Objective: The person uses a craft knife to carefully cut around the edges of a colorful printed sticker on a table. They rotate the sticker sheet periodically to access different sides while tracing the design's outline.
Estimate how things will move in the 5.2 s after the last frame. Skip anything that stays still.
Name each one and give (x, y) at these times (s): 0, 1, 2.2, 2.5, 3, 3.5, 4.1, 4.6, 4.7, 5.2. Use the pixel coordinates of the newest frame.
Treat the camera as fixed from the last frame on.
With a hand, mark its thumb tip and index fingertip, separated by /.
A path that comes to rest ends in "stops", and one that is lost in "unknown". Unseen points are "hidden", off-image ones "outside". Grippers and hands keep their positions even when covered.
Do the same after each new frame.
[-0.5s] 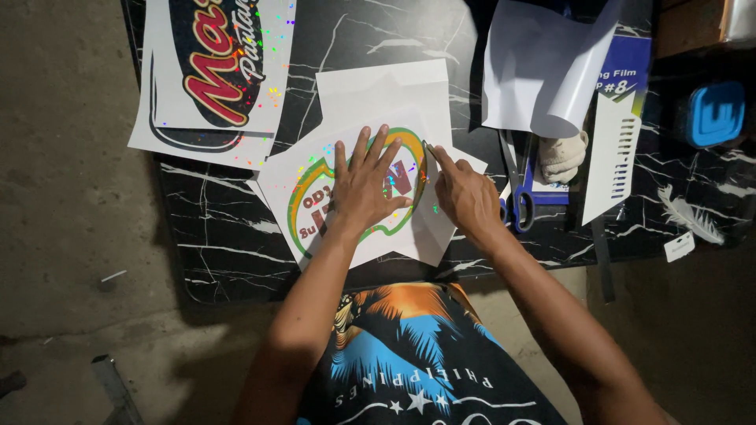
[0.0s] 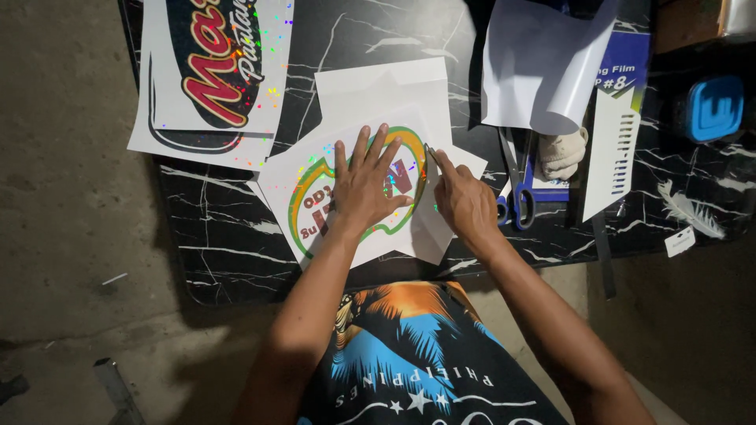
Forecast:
craft knife: (432, 156) (435, 166) (422, 125) (422, 126) (425, 133) (426, 138) (427, 144) (427, 148) stops
left hand: (409, 204)/(399, 138) (409, 203)/(399, 137) (411, 191)/(392, 121) stops
right hand: (441, 184)/(439, 151) (439, 193)/(442, 164) (441, 146)/(425, 121) (439, 149)/(426, 122) (437, 157)/(427, 129) (437, 163)/(429, 131) (436, 168)/(432, 139) (437, 175)/(432, 145) stops

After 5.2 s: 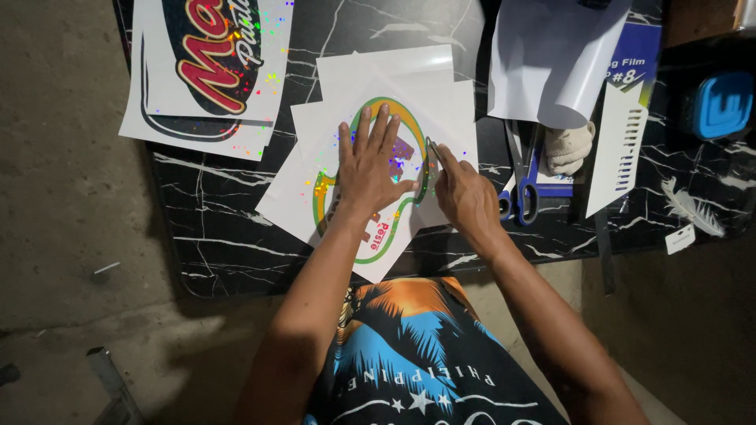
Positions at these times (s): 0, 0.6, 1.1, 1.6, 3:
craft knife: (433, 149) (436, 156) (438, 161) (438, 166) (437, 175)
right hand: (441, 176)/(440, 145) (441, 185)/(442, 153) (441, 188)/(443, 158) (440, 192)/(443, 162) (435, 203)/(443, 173)

